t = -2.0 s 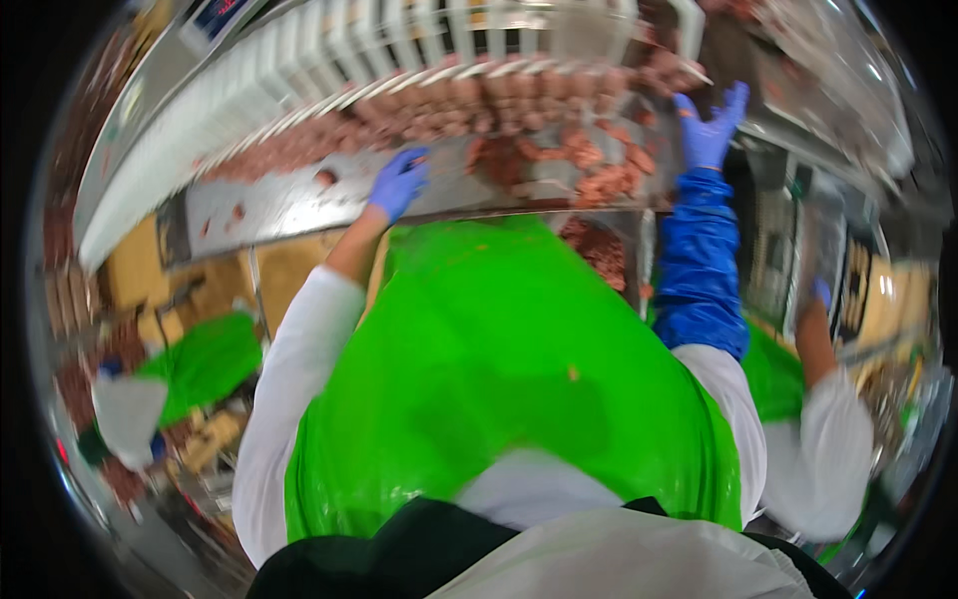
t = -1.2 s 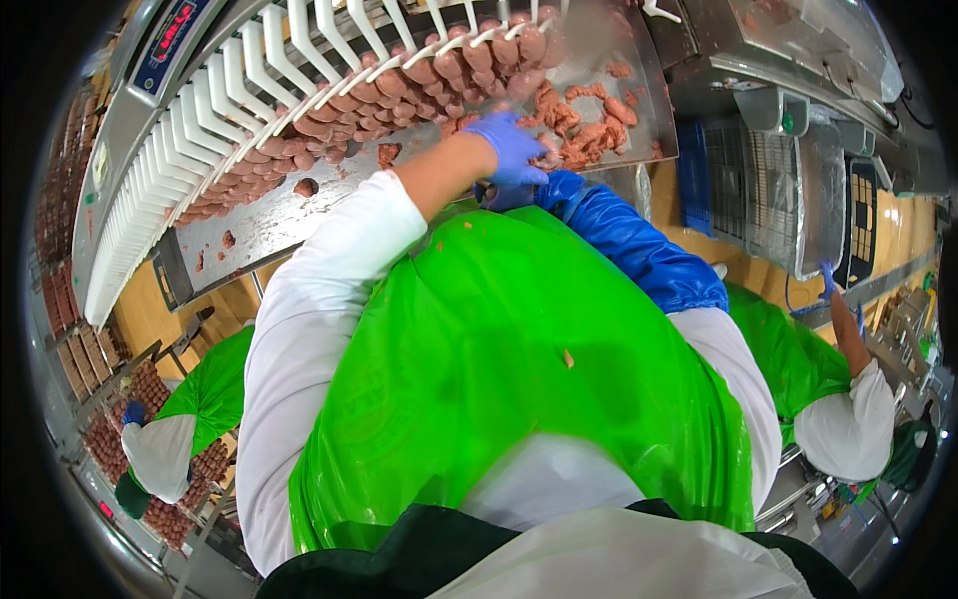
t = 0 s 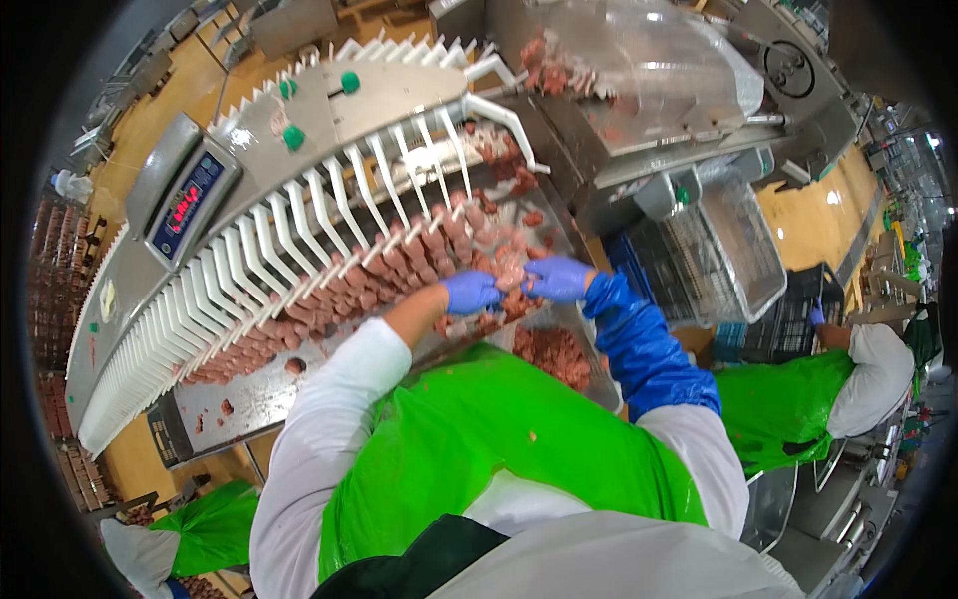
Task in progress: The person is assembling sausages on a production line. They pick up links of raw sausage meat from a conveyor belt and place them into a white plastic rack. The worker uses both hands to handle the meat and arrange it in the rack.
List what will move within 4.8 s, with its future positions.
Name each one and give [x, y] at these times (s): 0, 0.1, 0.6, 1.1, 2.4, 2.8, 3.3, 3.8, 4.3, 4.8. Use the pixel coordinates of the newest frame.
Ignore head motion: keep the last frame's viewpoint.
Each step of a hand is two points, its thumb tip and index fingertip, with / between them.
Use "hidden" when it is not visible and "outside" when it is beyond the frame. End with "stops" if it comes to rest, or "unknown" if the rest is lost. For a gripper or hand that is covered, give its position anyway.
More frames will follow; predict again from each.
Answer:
string of raw sausage links: [509, 273] [508, 280] [417, 270] [402, 312] [475, 213] [501, 206] [500, 228] [514, 246] [470, 300] [497, 231]
left hand: [509, 294]/[499, 302] [498, 300]/[487, 310] [390, 274]/[416, 261] [396, 335]/[388, 350] [450, 242]/[447, 242] [473, 256]/[460, 255] [448, 289]/[445, 282] [442, 296]/[448, 278] [412, 356]/[413, 328] [395, 315]/[405, 314]
right hand: [526, 290]/[525, 284] [523, 291]/[525, 288] [506, 251]/[503, 244] [462, 237]/[456, 237] [462, 243]/[452, 230] [473, 257]/[460, 259] [474, 257]/[463, 255] [475, 272]/[477, 255] [426, 329]/[429, 324] [427, 281]/[434, 268]

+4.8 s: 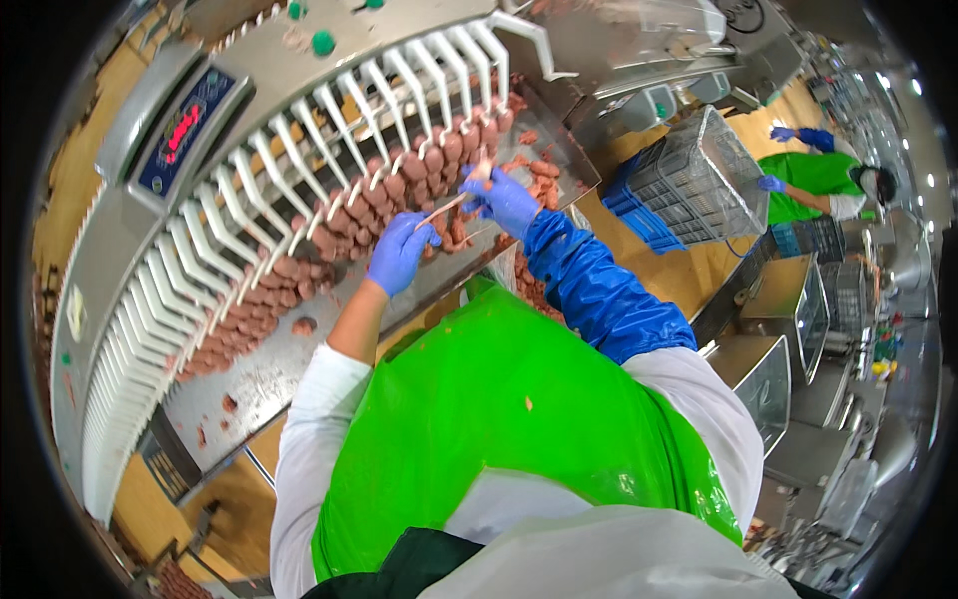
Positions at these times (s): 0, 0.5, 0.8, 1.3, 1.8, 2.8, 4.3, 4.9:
strip of empty sausage casing: [445, 208] [422, 221] [418, 209] [404, 209] [274, 244] [68, 394] hidden hidden
pile of sausage meat scraps: [531, 183] [531, 183] [531, 183] [531, 183] [531, 183] [531, 183] [531, 183] [486, 214]
left hand: [428, 233]/[434, 233] [438, 195]/[437, 211] [444, 187]/[438, 200] [380, 126]/[392, 143] [212, 209]/[220, 218] unknown
right hand: [460, 187]/[458, 180] [436, 236]/[428, 226] [426, 221]/[430, 220] [462, 221]/[467, 217] [465, 205]/[461, 200] [492, 239]/[496, 236] [485, 252]/[490, 246] [513, 204]/[520, 198]

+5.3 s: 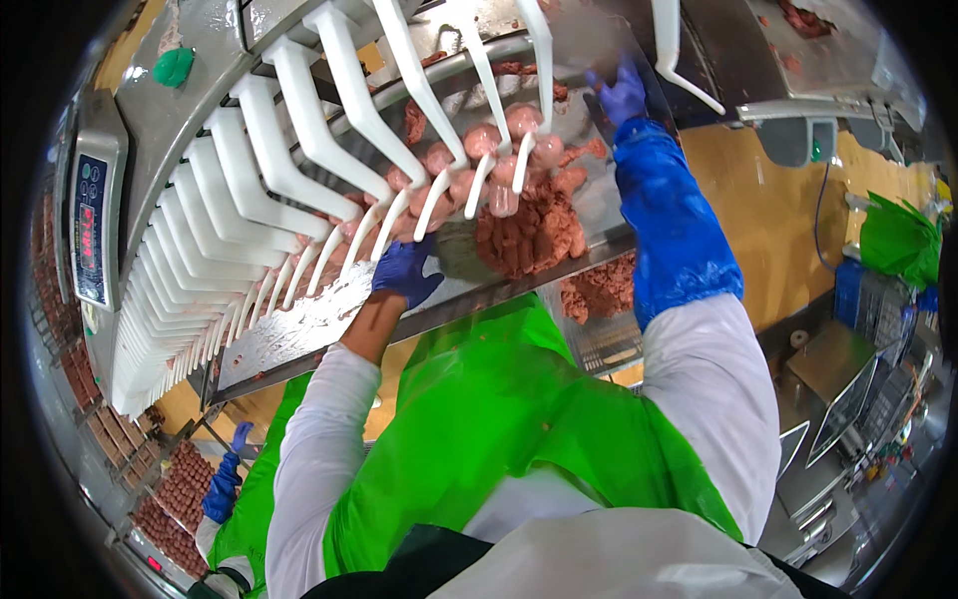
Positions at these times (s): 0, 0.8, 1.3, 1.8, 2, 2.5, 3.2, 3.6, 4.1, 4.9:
pile of sausage meat scraps: [530, 228] [520, 249] [546, 228] [545, 238] [450, 286] [608, 297] hidden hidden hidden hidden
lined grey crate of minced meat: [599, 311] [599, 311] [599, 311] [599, 311] [599, 311] [599, 311] [590, 268] [594, 275] [596, 271] [477, 328]
left hand: [443, 269]/[432, 229] [435, 274]/[427, 243] [544, 239]/[517, 194] [526, 257]/[526, 224] [438, 254]/[464, 254] [547, 301]/[570, 249] [457, 267]/[473, 213] [458, 266]/[475, 212] [459, 244]/[484, 197] [437, 380]/[459, 391]
right hand: [590, 75]/[624, 52] [492, 187]/[489, 157] [540, 179]/[537, 167] [553, 218]/[545, 212] [449, 253]/[442, 254] [625, 312]/[626, 301] [675, 276]/[677, 272] [575, 324]/[586, 312] [544, 340]/[553, 340] [409, 383]/[410, 378]

